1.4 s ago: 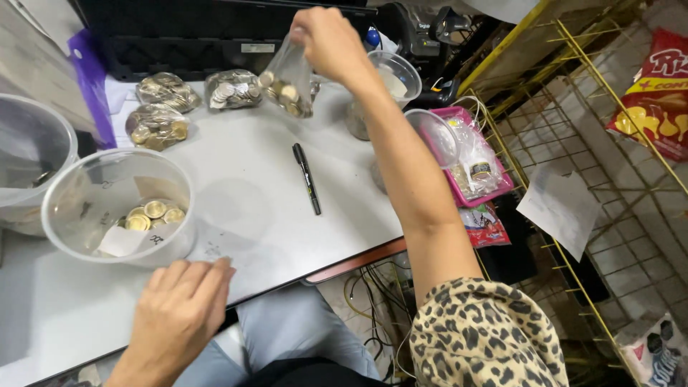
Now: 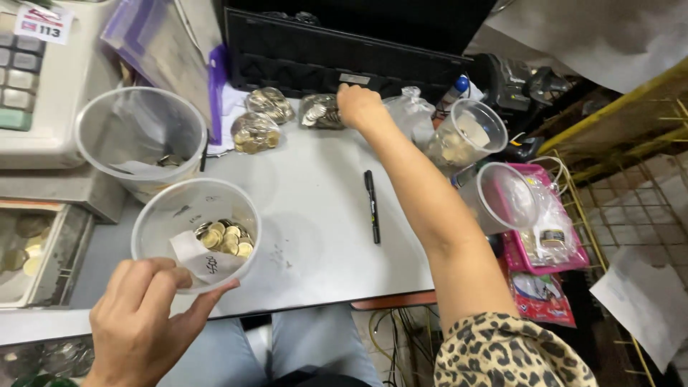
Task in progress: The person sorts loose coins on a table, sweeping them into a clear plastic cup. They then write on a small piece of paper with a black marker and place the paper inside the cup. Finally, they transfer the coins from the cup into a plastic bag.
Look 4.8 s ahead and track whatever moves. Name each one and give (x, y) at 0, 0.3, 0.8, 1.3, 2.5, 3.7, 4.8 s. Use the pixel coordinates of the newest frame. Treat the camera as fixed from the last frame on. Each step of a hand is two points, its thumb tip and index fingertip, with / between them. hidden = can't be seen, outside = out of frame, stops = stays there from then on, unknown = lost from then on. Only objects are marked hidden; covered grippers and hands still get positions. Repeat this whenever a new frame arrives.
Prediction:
clear plastic cup with coins and paper slip: (199, 236) (189, 237) (202, 227) (250, 161) (245, 142) stops
small plastic bag of silver coins: (321, 111) (299, 109) (321, 115) stops
small plastic bag of gold coins: (269, 104) (269, 104) (280, 99) (331, 146) (310, 225) (306, 202) (319, 194)
left hand: (233, 280)/(183, 285) (229, 279)/(176, 287) (248, 264)/(201, 271) (274, 196)/(242, 201) (291, 201)/(296, 199) (304, 187)/(300, 185) (318, 224)/(318, 155)
right hand: (348, 106)/(346, 95) (304, 112)/(286, 96) (290, 97)/(284, 90) (340, 134)/(331, 130) (315, 215)/(319, 213) (344, 247)/(358, 251) (315, 184)/(318, 181)

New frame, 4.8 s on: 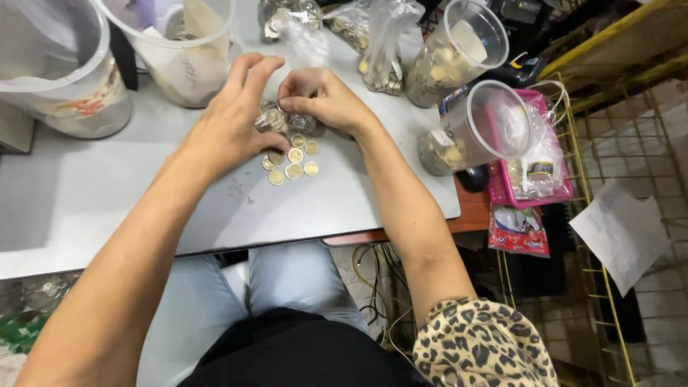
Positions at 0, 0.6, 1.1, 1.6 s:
small plastic bag of gold coins: (286, 118) (278, 112) (283, 105) (357, 49)
left hand: (286, 153)/(280, 66) (247, 99)/(257, 95) (246, 92)/(249, 91) (201, 62)/(203, 57)
right hand: (280, 104)/(284, 102) (288, 80)/(299, 88) (299, 75)/(301, 78) (343, 48)/(366, 38)

